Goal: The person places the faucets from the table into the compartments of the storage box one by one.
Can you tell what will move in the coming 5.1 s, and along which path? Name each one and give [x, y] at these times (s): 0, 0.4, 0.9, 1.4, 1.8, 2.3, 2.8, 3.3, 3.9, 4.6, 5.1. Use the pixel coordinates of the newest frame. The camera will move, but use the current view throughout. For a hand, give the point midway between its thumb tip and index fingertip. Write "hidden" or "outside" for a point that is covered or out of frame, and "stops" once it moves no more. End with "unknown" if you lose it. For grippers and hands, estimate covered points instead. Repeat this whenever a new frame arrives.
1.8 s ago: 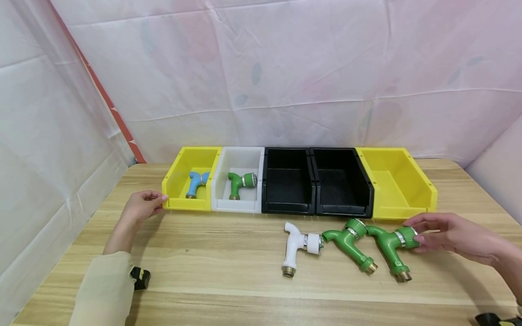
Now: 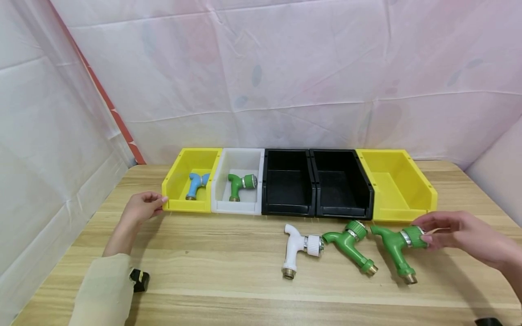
green plastic faucet: hidden [394, 244] [386, 238] [377, 235] [368, 235] [356, 232] [349, 228] [339, 219] [322, 202] [310, 187] [306, 184]

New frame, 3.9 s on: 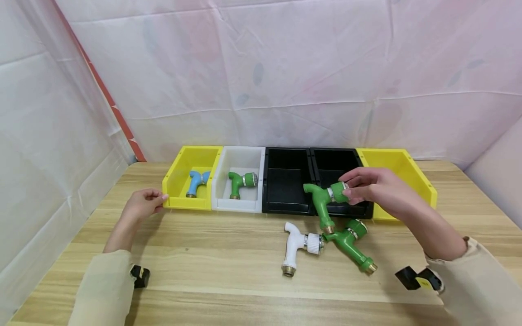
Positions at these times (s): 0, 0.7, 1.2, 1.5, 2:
green plastic faucet: [322, 200] [310, 186] [307, 182] [305, 179] [300, 173]
right hand: [353, 187] [339, 172] [337, 165] [334, 162] [328, 160]

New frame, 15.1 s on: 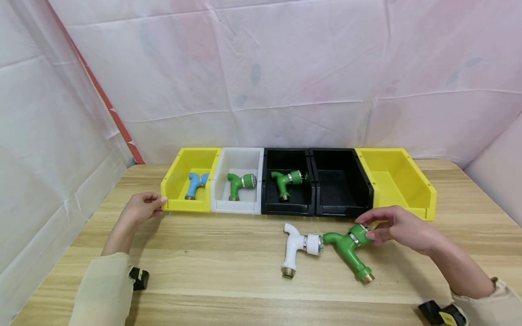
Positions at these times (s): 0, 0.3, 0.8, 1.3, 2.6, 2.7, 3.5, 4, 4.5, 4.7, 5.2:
green plastic faucet: [347, 248] [348, 247] [347, 244] [348, 240] [351, 222] [351, 219] [347, 203] [344, 193] [343, 185] [342, 183] [336, 176]
right hand: [372, 232] [373, 231] [373, 227] [373, 223] [381, 206] [381, 203] [376, 187] [374, 178] [372, 172] [371, 170] [364, 163]

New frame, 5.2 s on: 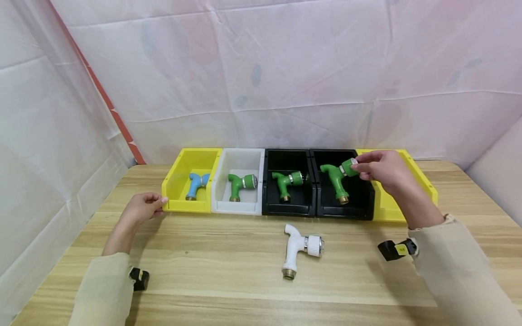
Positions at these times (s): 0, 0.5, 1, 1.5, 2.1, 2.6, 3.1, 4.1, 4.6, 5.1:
green plastic faucet: [337, 177] [330, 178] [328, 183] [328, 184] stops
right hand: [365, 164] [353, 166] [348, 170] [347, 170] [351, 171] [353, 173] [353, 174] [346, 188] [337, 205] [332, 222]

